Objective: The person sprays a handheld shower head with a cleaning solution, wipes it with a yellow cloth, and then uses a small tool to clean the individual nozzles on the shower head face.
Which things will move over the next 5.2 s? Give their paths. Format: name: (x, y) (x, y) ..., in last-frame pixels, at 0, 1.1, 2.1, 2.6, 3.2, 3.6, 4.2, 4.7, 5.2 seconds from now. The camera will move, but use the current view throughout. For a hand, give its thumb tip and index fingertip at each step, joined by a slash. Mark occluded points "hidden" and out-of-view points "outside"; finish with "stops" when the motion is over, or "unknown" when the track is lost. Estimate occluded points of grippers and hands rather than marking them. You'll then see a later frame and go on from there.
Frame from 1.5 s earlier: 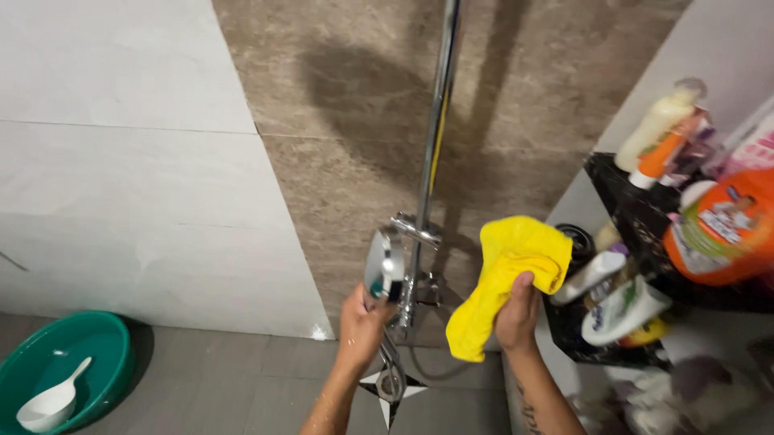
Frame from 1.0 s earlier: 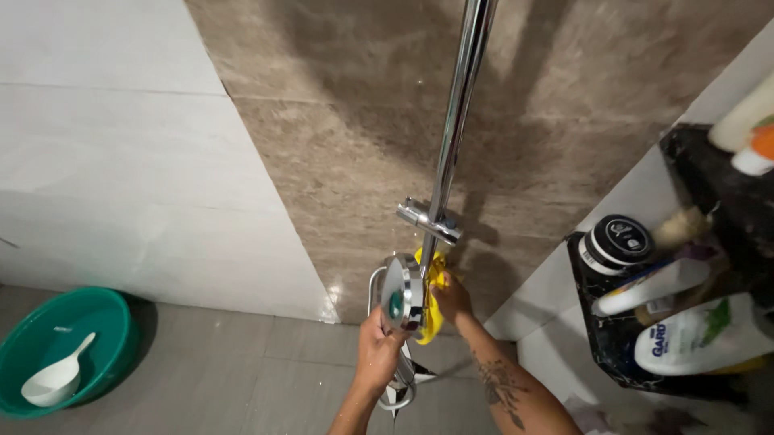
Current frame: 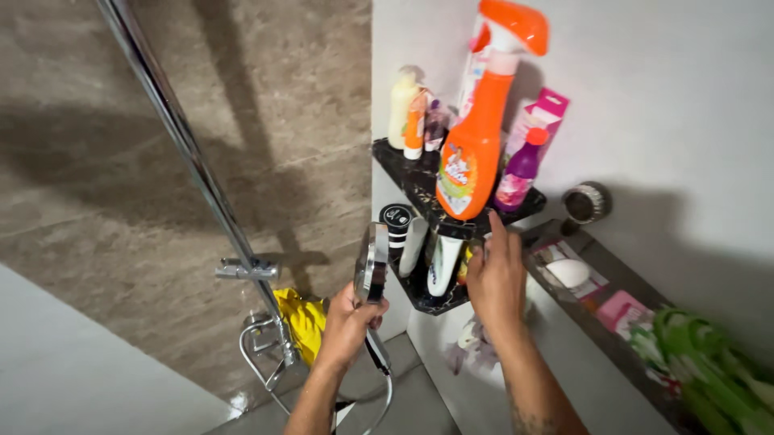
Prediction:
chrome handheld shower head: (371, 268) (268, 317) (246, 362) (248, 354) (249, 349) (255, 351) (252, 354) (255, 356) (264, 357)
small metal pin: hidden (454, 296) (252, 374) (267, 363) (285, 354) (301, 370) (272, 343) (278, 350) (264, 357)
left hand: (383, 306)/(379, 298) (270, 344)/(302, 336) (246, 378)/(272, 372) (267, 366)/(279, 374) (275, 358)/(281, 357) (276, 363)/(283, 363) (266, 370)/(283, 365) (272, 372)/(286, 367) (283, 374)/(293, 380)
right hand: (477, 249)/(493, 210) (468, 290)/(472, 285) (257, 371)/(254, 364) (265, 367)/(263, 338) (290, 365)/(287, 360) (303, 362)/(304, 356) (284, 338)/(288, 325) (290, 343)/(297, 330) (281, 358)/(282, 352)

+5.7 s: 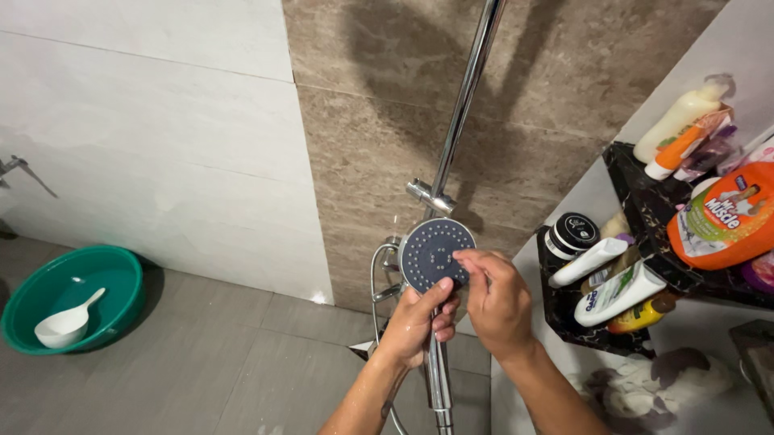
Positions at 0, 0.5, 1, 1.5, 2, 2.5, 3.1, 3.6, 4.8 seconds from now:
chrome handheld shower head: (437, 260) (426, 258) (369, 260) (366, 257) (303, 287) (226, 348) (207, 356) (221, 346) (224, 337)
small metal pin: (457, 257) (440, 259) (370, 259) (375, 252) (308, 278) (221, 343) (195, 341) (198, 348) (205, 348)
left hand: (448, 281)/(450, 289) (435, 281)/(437, 289) (371, 283)/(374, 292) (377, 274)/(381, 281) (323, 298)/(328, 308) (248, 349)/(261, 352) (234, 356)/(248, 356) (252, 343)/(265, 349) (258, 337)/(268, 347)
right hand: (468, 260)/(478, 257) (446, 264)/(463, 255) (379, 267)/(387, 263) (387, 254)/(395, 243) (318, 277)/(323, 261) (232, 332)/(231, 320) (204, 326)/(206, 301) (211, 338)/(208, 331) (219, 335)/(217, 330)

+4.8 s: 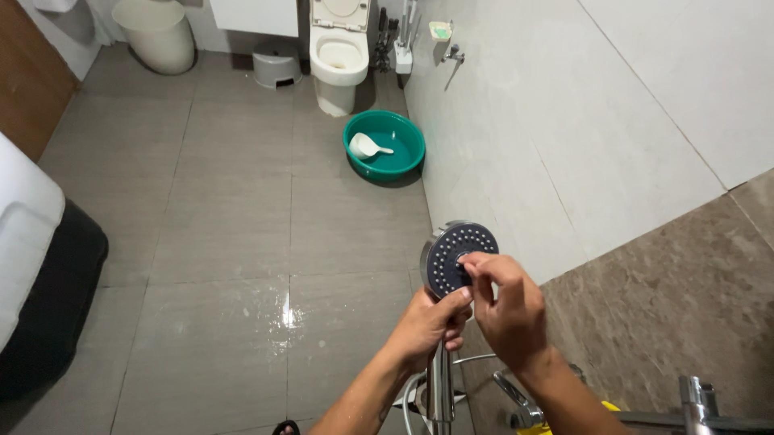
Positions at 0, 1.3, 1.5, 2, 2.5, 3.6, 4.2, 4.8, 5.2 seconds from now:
small metal pin: (462, 261) (466, 261) (469, 261) (480, 259) (492, 262) (467, 268) (471, 270) (462, 268) (476, 263)
right hand: (472, 265)/(486, 264) (476, 269)/(487, 267) (477, 266)/(491, 268) (499, 253)/(511, 244) (527, 252)/(529, 251) (473, 280)/(476, 270) (497, 262)/(503, 262) (471, 278)/(477, 274) (502, 258)/(510, 258)

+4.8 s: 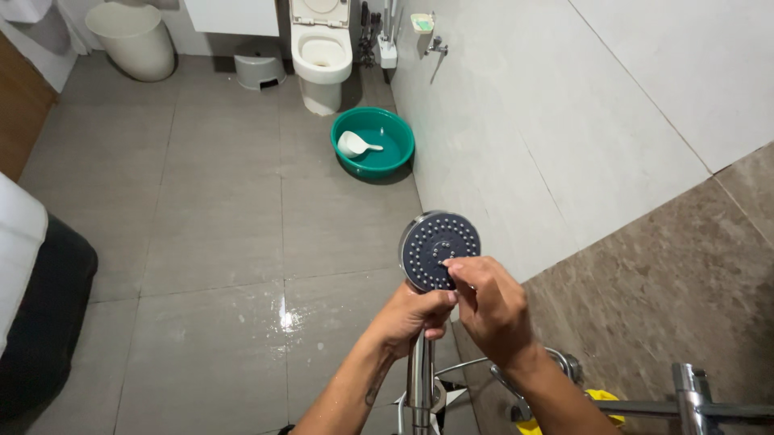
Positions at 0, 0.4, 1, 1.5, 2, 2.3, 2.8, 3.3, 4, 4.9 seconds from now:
small metal pin: (446, 263) (460, 258) (458, 256) (466, 264) (453, 261) (452, 262) (444, 265) (455, 260) (441, 263) (445, 256)
left hand: (452, 293)/(445, 291) (449, 293)/(442, 292) (457, 298)/(444, 295) (384, 256)/(450, 280) (391, 248)/(454, 279) (391, 248)/(457, 276) (395, 247)/(449, 281) (394, 248)/(455, 279) (396, 249)/(447, 284) (395, 249)/(454, 283)
right hand: (455, 273)/(461, 269) (486, 252)/(494, 252) (467, 264)/(472, 260) (495, 256)/(500, 255) (466, 261)/(472, 257) (466, 262)/(474, 257) (445, 282)/(452, 275) (471, 257)/(479, 254) (442, 272)/(453, 267) (456, 257)/(466, 253)

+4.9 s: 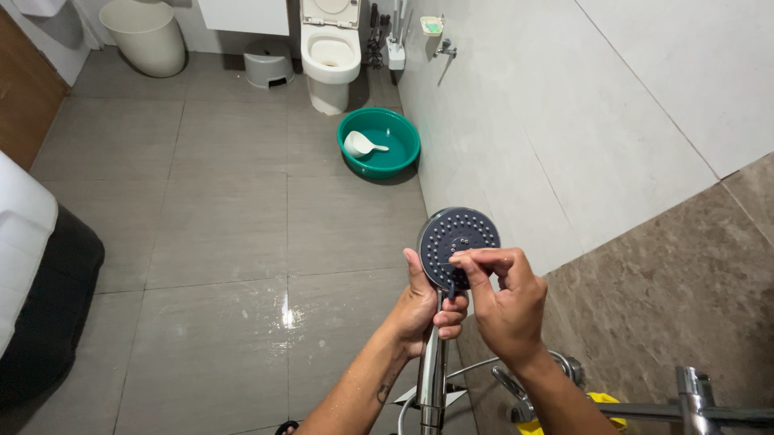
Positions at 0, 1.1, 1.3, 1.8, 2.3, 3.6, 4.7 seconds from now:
chrome handheld shower head: (457, 254) (449, 253) (449, 253) (455, 250) (460, 249) (450, 243) (408, 195)
small metal pin: (453, 259) (442, 252) (441, 252) (441, 257) (447, 255) (434, 245) (384, 184)
left hand: (403, 251)/(462, 286) (396, 250)/(456, 283) (396, 251)/(459, 283) (402, 253)/(453, 289) (411, 253)/(460, 289) (409, 253)/(455, 287) (357, 195)/(411, 233)
right hand: (465, 260)/(475, 256) (454, 249)/(464, 248) (449, 254)/(462, 250) (447, 267)/(457, 264) (452, 264)/(463, 258) (442, 255)/(445, 251) (393, 191)/(402, 184)

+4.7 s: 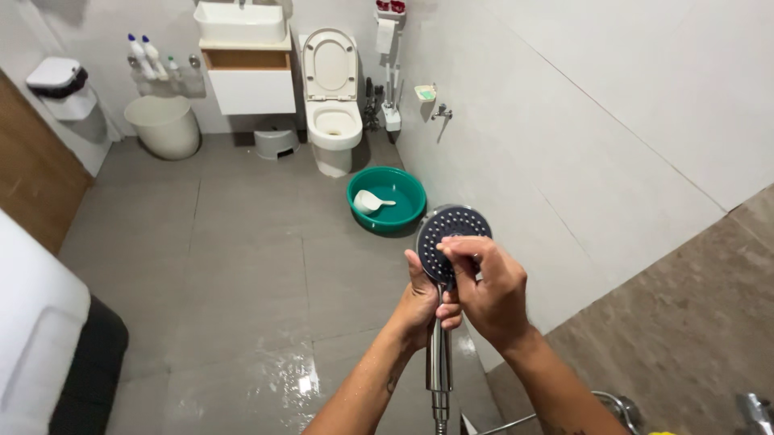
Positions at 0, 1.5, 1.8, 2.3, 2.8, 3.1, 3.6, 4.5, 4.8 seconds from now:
chrome handheld shower head: (451, 250) (370, 227) (372, 225) (378, 227) (378, 229) (378, 230) (380, 227) (380, 225) (382, 231)
small metal pin: (441, 245) (361, 211) (365, 211) (368, 218) (374, 209) (372, 208) (375, 207) (371, 210) (379, 204)
left hand: (404, 253)/(455, 285) (326, 240)/(387, 263) (331, 239)/(389, 265) (338, 243)/(394, 266) stops
right hand: (450, 251)/(459, 245) (372, 201)/(381, 198) (374, 202)/(384, 199) (377, 216)/(382, 211) (384, 200)/(391, 201) (382, 202)/(391, 201) (388, 202)/(396, 199) (380, 217)/(385, 214) (392, 193)/(399, 194)

